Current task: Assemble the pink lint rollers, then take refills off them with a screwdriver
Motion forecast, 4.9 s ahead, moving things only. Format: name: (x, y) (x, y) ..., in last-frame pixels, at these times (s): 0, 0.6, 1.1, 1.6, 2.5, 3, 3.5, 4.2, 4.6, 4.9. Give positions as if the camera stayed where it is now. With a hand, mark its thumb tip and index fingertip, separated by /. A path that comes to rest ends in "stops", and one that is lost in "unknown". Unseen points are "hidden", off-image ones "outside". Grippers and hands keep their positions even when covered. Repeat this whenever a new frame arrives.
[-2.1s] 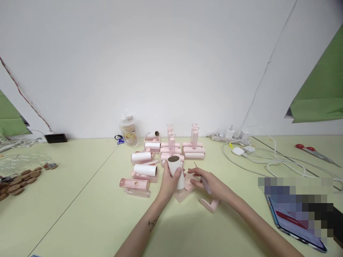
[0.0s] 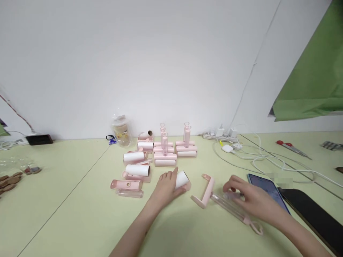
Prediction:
white lint refill roll: (180, 180) (173, 168) stops
slim screwdriver: (232, 196) (244, 248) (258, 231) (271, 216) (233, 248) (245, 234) (259, 219) (169, 165) (188, 164) (195, 179)
pink roller frame: (207, 191) (201, 217) (177, 215) (154, 214) (174, 182) stops
clear roller handle: (230, 208) (231, 237) (244, 213) (252, 197) (196, 238) (178, 235) (161, 231) (177, 201) (171, 193) (171, 188)
pink handle cap with loop: (255, 226) hidden hidden hidden (212, 238) (221, 219) (230, 202) (164, 169) stops
left hand: (185, 188)/(180, 169) (212, 225)/(211, 214) unknown
right hand: (230, 195)/(226, 194) (229, 241)/(221, 228) unknown

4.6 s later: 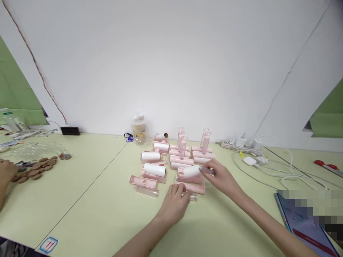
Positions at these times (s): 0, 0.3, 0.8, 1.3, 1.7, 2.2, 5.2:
white lint refill roll: (191, 171) (191, 171) (183, 169) stops
slim screwdriver: (207, 171) (213, 188) (196, 183) (215, 158) (227, 175) (238, 203) (295, 249)
pink roller frame: (192, 187) (192, 187) (183, 183) stops
clear roller handle: (189, 197) (189, 193) (186, 193) (184, 192) (181, 189) stops
pink handle cap with loop: (181, 173) (181, 173) (172, 171) stops
translucent pink roller cover: (193, 179) (193, 179) (186, 177) stops
white lint refill roll: (202, 160) (202, 160) (202, 160) (202, 160) (217, 177) (225, 209) (204, 207)
pink roller frame: (204, 155) (204, 155) (204, 155) (203, 154) (218, 172) (226, 201) (212, 210)
clear pink roller handle with loop: (206, 143) (206, 143) (206, 143) (205, 142) (223, 157) (233, 185) (247, 206)
translucent pink roller cover: hidden hidden hidden hidden (216, 181) (225, 214) (221, 179)
left hand: (185, 198)/(191, 195) (184, 193)/(189, 192) (179, 193)/(184, 191) (182, 198)/(186, 192) (200, 209)/(208, 199) (223, 222)/(204, 187) (212, 212)/(210, 199)
right hand: (201, 169)/(203, 173) (206, 188)/(208, 176) (190, 183)/(192, 168) (210, 161)/(213, 157) (226, 180)/(228, 175) (231, 199)/(232, 188) (266, 240)/(261, 237)

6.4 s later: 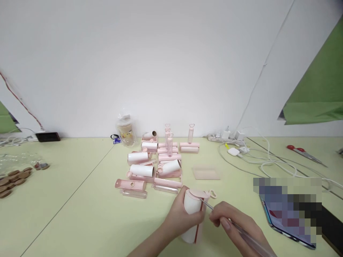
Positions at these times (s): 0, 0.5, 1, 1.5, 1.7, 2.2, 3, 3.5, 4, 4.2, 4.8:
slim screwdriver: (236, 227) (226, 233) (222, 201) (246, 208) (235, 206) (190, 231) (204, 196) (203, 199) (225, 176) (254, 201) (262, 230)
white lint refill roll: (191, 215) (191, 213) (196, 220) (179, 205) (183, 211) (167, 195) (181, 199) (184, 201) (196, 193) (211, 167) (208, 170)
pink roller frame: (200, 218) (199, 217) (210, 224) (228, 226) (222, 224) (235, 236) (235, 236) (235, 236) (235, 236) (235, 236) (235, 232)
round pink end cap: hidden hidden hidden (182, 228) (182, 237) (181, 232) hidden hidden hidden hidden hidden
round pink end cap: hidden hidden hidden (175, 184) (182, 188) (165, 179) (188, 196) (193, 200) (203, 173) hidden hidden
left hand: (204, 212)/(196, 200) (204, 208)/(195, 198) (209, 210)/(196, 198) (188, 189)/(178, 188) (183, 191)/(184, 193) (165, 183)/(171, 183) (186, 205)/(185, 194) (187, 207)/(186, 197) (201, 202)/(198, 186) (219, 175)/(214, 163) (243, 231)/(223, 211)
right hand: (220, 217)/(215, 226) (214, 221)/(206, 224) (209, 199)/(218, 204) (228, 197)/(241, 210) (222, 196)/(231, 209) (183, 240)/(180, 235) (189, 201)/(186, 192) (196, 208)/(189, 196) (212, 170)/(212, 167) (239, 195)/(231, 189) (240, 219)/(238, 215)

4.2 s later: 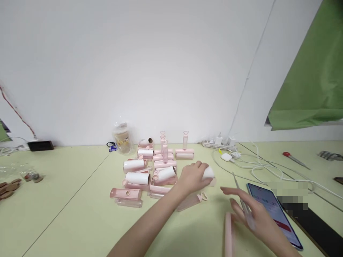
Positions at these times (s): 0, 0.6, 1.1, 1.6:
slim screwdriver: (244, 205) (254, 234) (239, 169) (219, 170)
pink roller frame: (229, 235) (228, 238) (217, 164) (200, 171)
left hand: (212, 180)/(207, 169) (236, 236)/(218, 217) (195, 214)/(195, 200) (191, 209)/(193, 198)
right hand: (230, 200)/(223, 194) (234, 225)/(232, 220) (229, 161)/(231, 162) (211, 165)/(214, 169)

